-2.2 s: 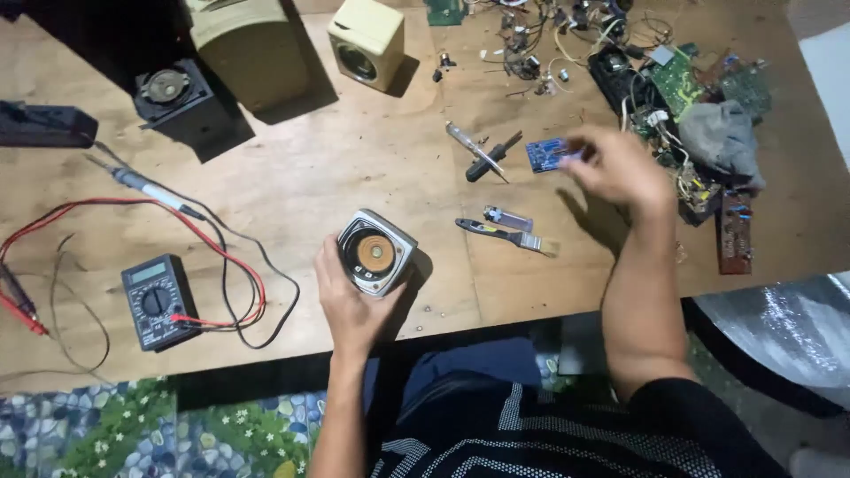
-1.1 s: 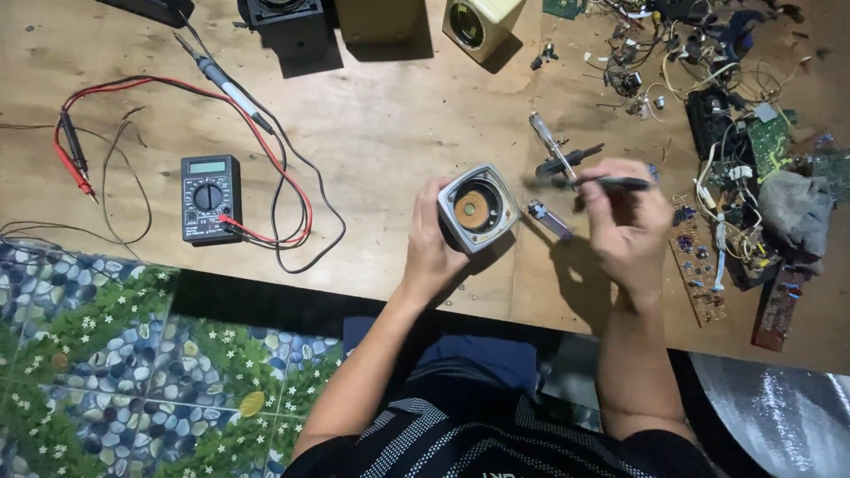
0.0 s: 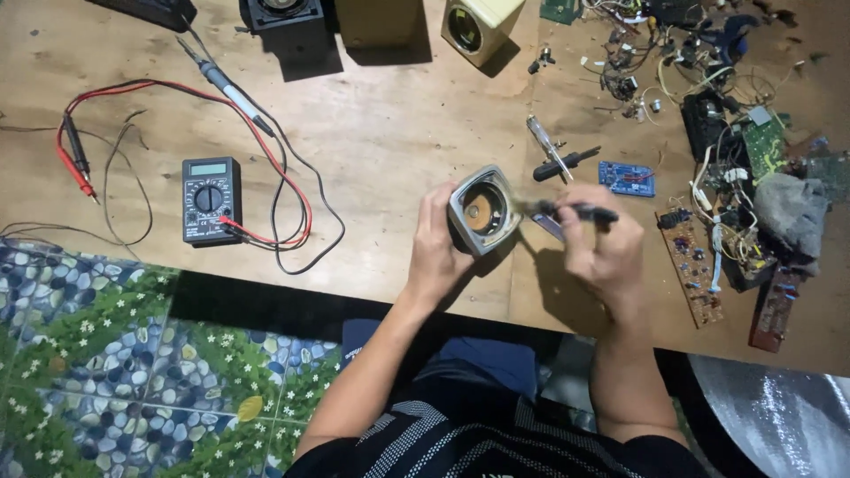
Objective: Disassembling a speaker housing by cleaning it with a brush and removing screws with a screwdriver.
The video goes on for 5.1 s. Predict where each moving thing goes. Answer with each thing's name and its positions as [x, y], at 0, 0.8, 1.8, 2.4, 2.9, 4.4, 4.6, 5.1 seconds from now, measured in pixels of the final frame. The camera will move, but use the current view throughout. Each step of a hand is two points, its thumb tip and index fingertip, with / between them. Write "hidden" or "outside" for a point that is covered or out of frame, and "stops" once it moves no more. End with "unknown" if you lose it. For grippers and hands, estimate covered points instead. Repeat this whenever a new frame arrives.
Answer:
small silver-framed speaker with orange cone: [483, 211] [495, 216] [495, 214] [484, 217] [494, 213] [498, 211] [498, 207] [503, 205]
black-handled paintbrush: [560, 210] [560, 232] [585, 216] [568, 217] [552, 233] [579, 237] [544, 254] [554, 266]
translucent purple lighter: [549, 224] [549, 224] [549, 224] [571, 199] [578, 209] stops
left hand: [501, 242]/[461, 186] [488, 236]/[499, 195] [451, 247]/[509, 182] [451, 245]/[512, 178] [465, 257]/[508, 181] [485, 206]/[506, 182] stops
right hand: [563, 210]/[563, 215] [567, 223]/[557, 225] [595, 210]/[585, 212] [572, 211]/[566, 215] [554, 227]/[548, 228] [573, 235]/[570, 234] [537, 261]/[529, 258] [552, 261]/[541, 273]

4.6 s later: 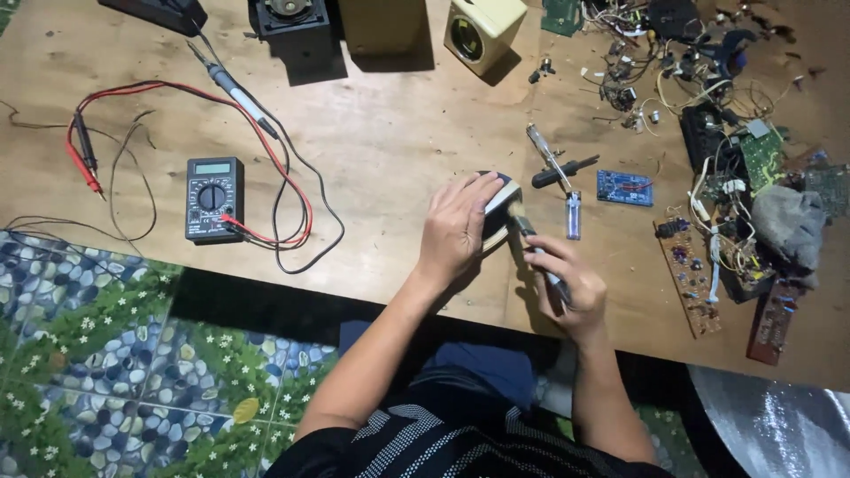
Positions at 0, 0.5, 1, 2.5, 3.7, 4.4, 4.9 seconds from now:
small silver-framed speaker with orange cone: [495, 208] [500, 206] [496, 207] [494, 206] [491, 205] [478, 193] [491, 192]
black-handled paintbrush: [539, 255] [548, 267] [540, 254] [546, 257] [586, 229] [578, 209] [578, 209]
left hand: [482, 204]/[502, 182] [487, 205]/[507, 182] [480, 198]/[501, 178] [471, 186]/[496, 171] [463, 175]/[489, 166] [440, 152]/[471, 153] [478, 196]/[465, 148]
right hand: [532, 262]/[525, 259] [546, 262]/[536, 275] [550, 244]/[535, 259] [571, 247]/[546, 266] [603, 247]/[579, 255] [498, 242]/[536, 186] [470, 226]/[521, 167]

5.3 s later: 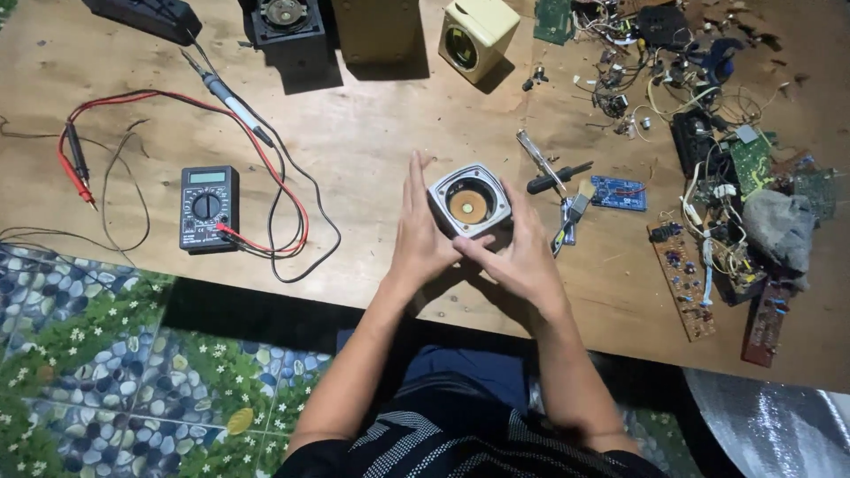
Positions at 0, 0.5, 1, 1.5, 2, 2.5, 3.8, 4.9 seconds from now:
small silver-framed speaker with orange cone: [469, 203] [479, 207] [484, 209] [482, 207] [488, 212] [490, 216] [479, 210] [464, 214]
black-handled paintbrush: [572, 216] [573, 228] [546, 205] [522, 221] [548, 190] [564, 220] [591, 244] [540, 250]
clear-handled screwdriver: [542, 162] [542, 162] [542, 162] [542, 162] [542, 162] [542, 162] [542, 162] [539, 114]
left hand: [480, 243]/[415, 150] [490, 248]/[448, 176] [493, 249]/[452, 178] [493, 252]/[453, 178] [496, 252]/[459, 180] [496, 254]/[465, 182] [493, 252]/[451, 181] [478, 256]/[429, 184]
right hand: [456, 247]/[503, 182] [565, 275]/[545, 260] [571, 209]/[571, 206] [559, 201]/[544, 220] [585, 175]/[573, 189] [610, 181]/[594, 193] [571, 240]/[584, 230] [541, 136]/[553, 84]

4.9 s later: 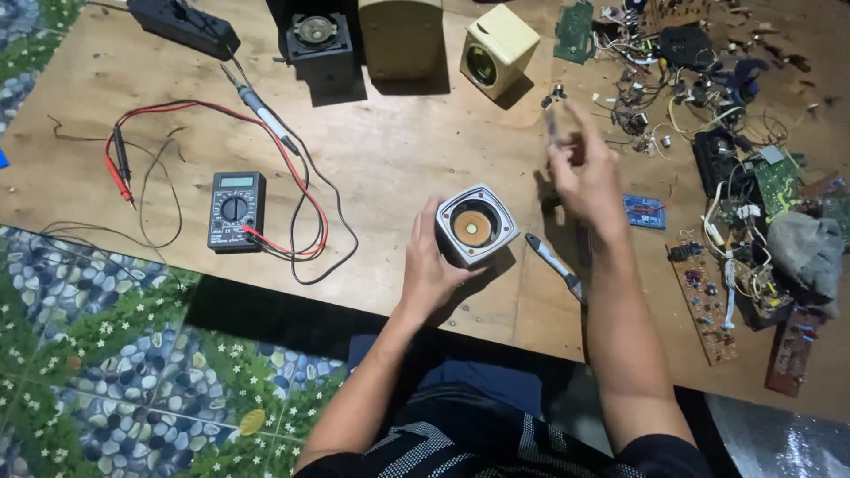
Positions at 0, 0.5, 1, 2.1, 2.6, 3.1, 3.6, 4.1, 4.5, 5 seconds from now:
clear-handled screwdriver: [552, 130] [513, 158] [508, 159] [499, 155] [499, 156] [498, 158] [496, 156] [490, 178] stops
right hand: [554, 152]/[566, 101] [506, 160]/[524, 115] [498, 160]/[526, 127] [485, 152]/[498, 116] [483, 153]/[492, 118] [485, 152]/[498, 117] [488, 152]/[485, 126] [518, 129]/[517, 151] [511, 114]/[508, 163] [512, 103]/[508, 144]

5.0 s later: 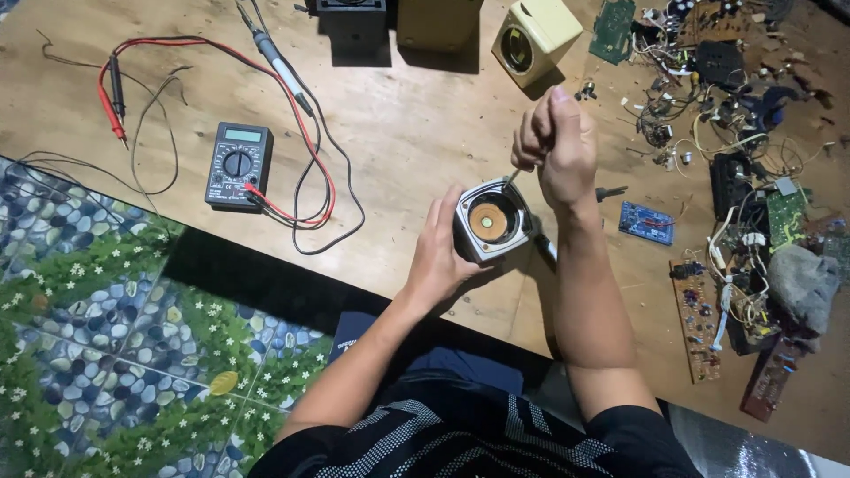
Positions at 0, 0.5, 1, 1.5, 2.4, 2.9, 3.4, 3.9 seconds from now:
clear-handled screwdriver: [521, 166] [517, 163] [535, 159] [539, 159] [532, 158] [531, 159] [636, 145] [589, 156]
left hand: [500, 264]/[465, 184] [511, 250]/[458, 174] [516, 256]/[475, 187] [517, 256]/[474, 186] [513, 254]/[471, 184] [517, 252]/[472, 185] [514, 257]/[465, 189] [512, 247]/[461, 179]
right hand: [560, 90]/[546, 134] [560, 100]/[547, 128] [591, 99]/[569, 126] [583, 102]/[568, 128] [568, 103]/[556, 130] [564, 105]/[555, 131] [733, 97]/[693, 110] [656, 97]/[627, 120]

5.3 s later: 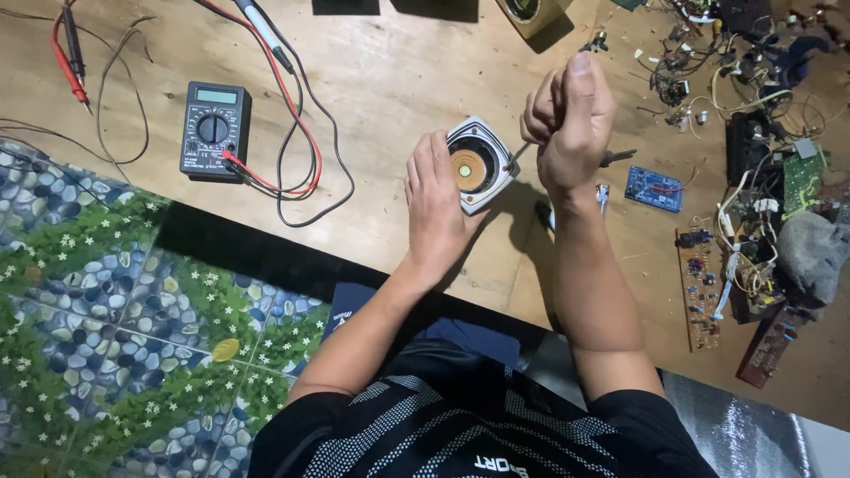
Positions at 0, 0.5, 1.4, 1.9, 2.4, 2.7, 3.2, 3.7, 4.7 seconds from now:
clear-handled screwdriver: [530, 138] [522, 149] [525, 155] [521, 153] [528, 145] [528, 152] [532, 143] [525, 138] [545, 129]
right hand: [578, 62]/[564, 105] [568, 78]/[556, 116] [552, 102]/[552, 137] [562, 77]/[550, 128] [578, 70]/[548, 115] [575, 71]/[555, 118] [584, 64]/[555, 107] [547, 79]/[537, 92] [534, 104]/[552, 111]

